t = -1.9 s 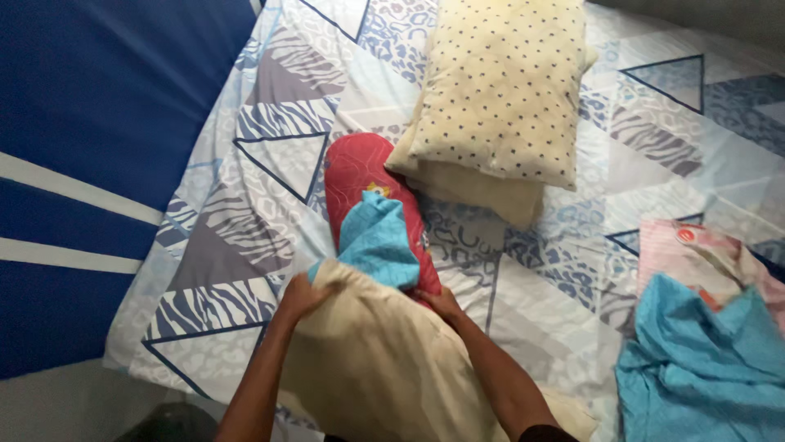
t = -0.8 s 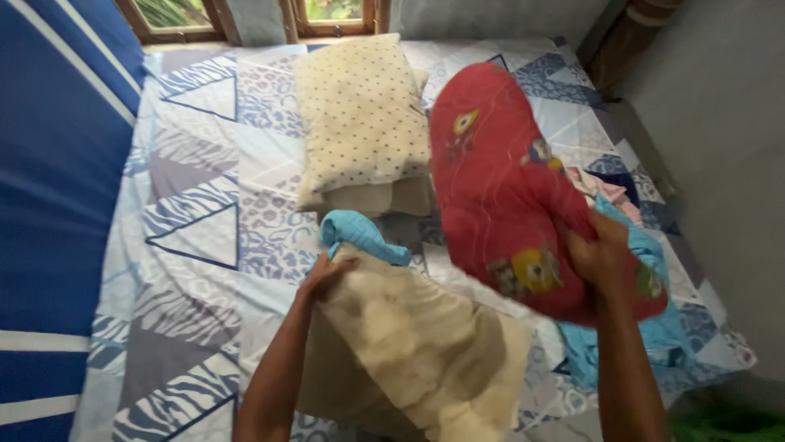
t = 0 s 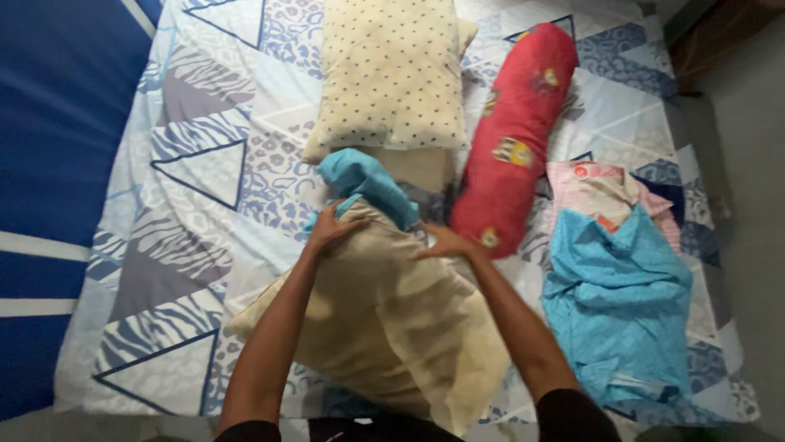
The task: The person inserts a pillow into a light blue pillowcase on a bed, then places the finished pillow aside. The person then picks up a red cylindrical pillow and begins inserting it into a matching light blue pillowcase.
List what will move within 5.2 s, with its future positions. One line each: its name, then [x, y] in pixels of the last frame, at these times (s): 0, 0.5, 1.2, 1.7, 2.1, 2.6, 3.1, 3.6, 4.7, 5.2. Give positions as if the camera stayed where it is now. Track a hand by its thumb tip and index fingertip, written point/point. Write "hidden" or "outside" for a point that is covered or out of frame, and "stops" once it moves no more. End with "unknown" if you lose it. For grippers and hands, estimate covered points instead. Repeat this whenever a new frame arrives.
stained beige pillow: [386, 313] [386, 344] [353, 373] [357, 344] [446, 291] [437, 305] [444, 298] [437, 313] [446, 325] [440, 312]
light blue pillowcase: [365, 184] [356, 219] [353, 232] [400, 231] [473, 163] [446, 222] [418, 212] [400, 237] [445, 252] [424, 235]
left hand: [367, 223]/[353, 203] [327, 184]/[328, 176] [374, 187]/[355, 177] [381, 232]/[362, 211] [377, 186]/[366, 154] [345, 233]/[339, 226] [324, 234]/[328, 239] [344, 235]/[347, 229] [383, 282]/[415, 246] [347, 255]/[344, 229]
right hand: [416, 257]/[417, 225] [384, 313]/[388, 299] [365, 303]/[361, 273] [415, 257]/[417, 247] [548, 238]/[537, 228] [548, 261]/[539, 253] [512, 247]/[510, 235] [468, 269]/[460, 242] [483, 262]/[481, 252] [499, 254]/[521, 247]

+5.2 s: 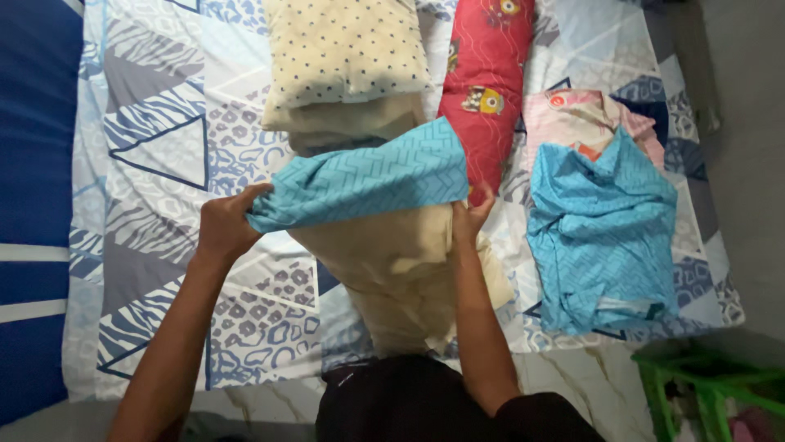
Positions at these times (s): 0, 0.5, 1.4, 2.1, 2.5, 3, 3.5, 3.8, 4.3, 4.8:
stained beige pillow: [392, 255] [393, 267] [404, 257] [415, 253] [412, 248] [423, 240] [421, 238] [424, 240] [418, 246] [418, 257]
light blue pillowcase: [368, 180] [378, 196] [397, 174] [410, 166] [396, 165] [386, 168] [374, 164] [376, 162] [371, 181] [358, 201]
left hand: [280, 209]/[273, 183] [276, 171]/[266, 162] [291, 194]/[284, 207] [333, 210]/[327, 199] [364, 214]/[352, 211] [366, 235]/[368, 225] [347, 238]/[342, 227] [363, 217]/[368, 195] [369, 266]/[375, 257] [339, 298]/[346, 287]
right hand: [453, 192]/[474, 183] [476, 220]/[462, 205] [500, 203]/[487, 199] [505, 180]/[503, 181] [451, 193]/[462, 198] [393, 213]/[396, 216] [372, 222]/[375, 223] [364, 224]/[374, 202] [348, 218]/[352, 193] [428, 164]/[432, 152]

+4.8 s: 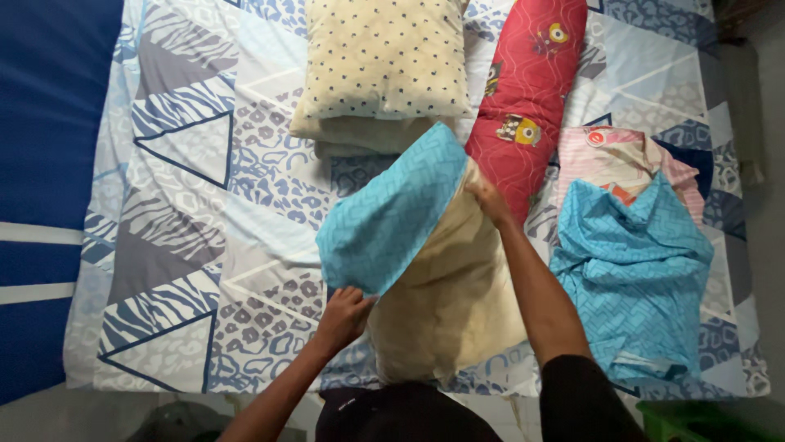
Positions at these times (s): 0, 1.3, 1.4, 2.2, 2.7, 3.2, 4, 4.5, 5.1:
stained beige pillow: [444, 276] [434, 306] [435, 305] [441, 314] [441, 300] [435, 315] [452, 291] [447, 279] [440, 282]
light blue pillowcase: [390, 215] [377, 218] [376, 212] [391, 201] [407, 183] [413, 212] [459, 207] [442, 176] [428, 179]
left hand: [363, 311]/[371, 301] [459, 265]/[459, 260] [450, 256]/[440, 247] [394, 83]/[393, 87] [469, 230]/[477, 209] [488, 273]/[491, 269] [374, 212]/[377, 224] [367, 207]/[380, 212] [388, 303]/[369, 293]
right hand: [463, 185]/[467, 173] [448, 217]/[454, 192] [441, 231]/[448, 211] [434, 258]/[434, 238] [457, 227]/[462, 213] [451, 229]/[466, 197] [528, 216]/[553, 206] [492, 277]/[524, 243] [498, 312]/[515, 297]

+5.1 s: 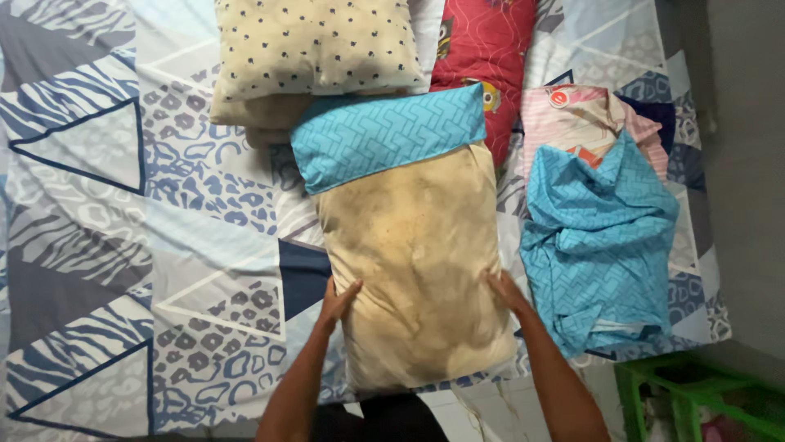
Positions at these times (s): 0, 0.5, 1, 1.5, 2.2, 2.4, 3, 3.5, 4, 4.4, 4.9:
stained beige pillow: [415, 252] [417, 239] [390, 243] [330, 312] [293, 333] [303, 341] [300, 328] [307, 325] [315, 368] [328, 345] [325, 311]
light blue pillowcase: [390, 138] [395, 131] [368, 142] [328, 199] [320, 209] [325, 221] [321, 217] [309, 226] [313, 266] [314, 233] [331, 165]
left hand: [361, 282]/[339, 271] [333, 211]/[306, 184] [287, 226]/[278, 208] [262, 255]/[247, 244] [249, 248]/[250, 241] [257, 273]/[261, 266] [245, 250]/[244, 260] [230, 200]/[205, 192] [318, 234]/[302, 171] [303, 150]/[303, 144] [273, 89]/[261, 80]
right hand: [478, 277]/[494, 257] [478, 160]/[483, 134] [470, 188]/[463, 173] [413, 235]/[417, 229] [261, 262]/[273, 248] [280, 261]/[289, 253] [351, 257]/[357, 251] [363, 254]/[368, 235] [366, 345]/[354, 306] [375, 315]/[371, 286] [380, 236]/[398, 210]

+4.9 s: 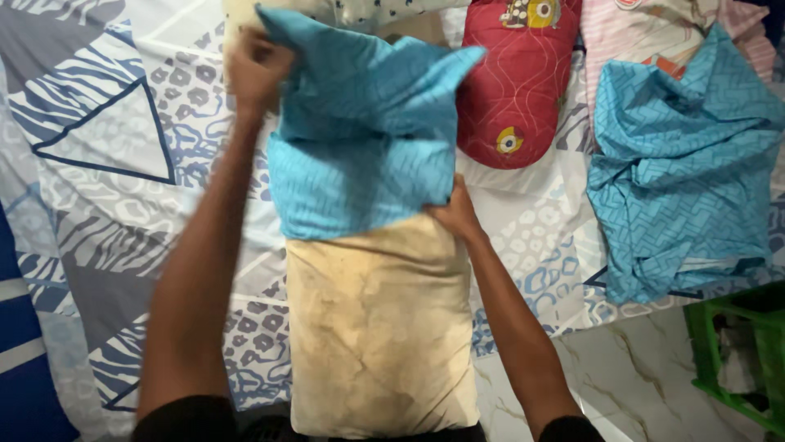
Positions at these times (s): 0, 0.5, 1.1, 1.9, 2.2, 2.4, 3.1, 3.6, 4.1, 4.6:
stained beige pillow: [378, 301] [386, 297] [380, 316] [379, 323] [379, 323] [379, 323] [388, 317] [383, 323] [383, 302] [388, 295]
light blue pillowcase: [365, 133] [369, 147] [365, 160] [378, 160] [369, 154] [360, 152] [369, 158] [371, 164] [382, 154] [397, 152]
left hand: [288, 48]/[271, 39] [430, 199]/[435, 192] [403, 254]/[400, 247] [420, 253]/[421, 237] [421, 243]/[408, 245] [403, 224]/[396, 230] [425, 238]/[405, 236] [428, 252]/[428, 236] [317, 229]/[313, 217] [312, 224]/[297, 208]
right hand: [425, 207]/[444, 174] [434, 227]/[438, 217] [422, 221]/[427, 205] [462, 114]/[457, 120] [425, 66]/[451, 82] [376, 129]/[400, 126] [425, 220]/[431, 213] [434, 205]/[444, 191] [475, 205]/[473, 200] [474, 251]/[488, 232]

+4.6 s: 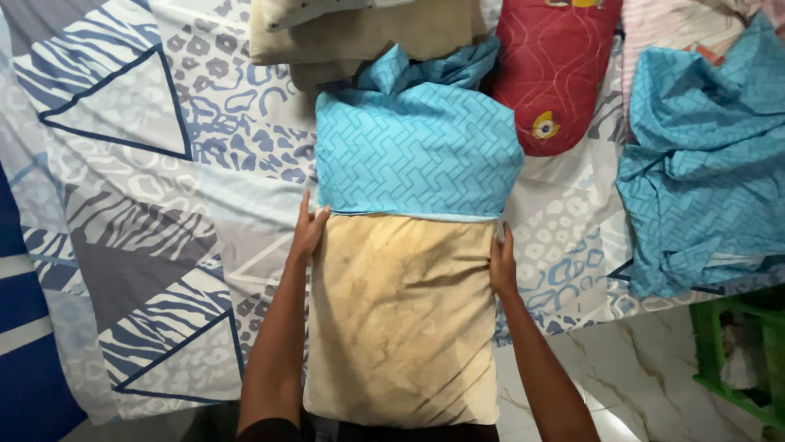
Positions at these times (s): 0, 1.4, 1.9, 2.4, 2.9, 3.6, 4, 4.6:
stained beige pillow: [405, 282] [363, 265] [352, 266] [359, 261] stops
light blue pillowcase: [415, 138] [381, 92] [373, 100] [370, 103] [371, 109] [376, 101] [380, 124] [390, 141]
left hand: [327, 209]/[311, 193] [386, 228]/[362, 200] [357, 218]/[335, 204] [358, 156]/[342, 130] [388, 156]/[393, 144] [390, 150]/[396, 136] [319, 165]/[311, 147] [320, 134]/[275, 112]
right hand: [491, 241]/[505, 222] [476, 238]/[476, 233] [429, 166]/[437, 144] [421, 154]/[426, 160] [425, 164]/[424, 134] [426, 176]/[420, 150] [473, 196]/[475, 182] [459, 253]/[458, 241]

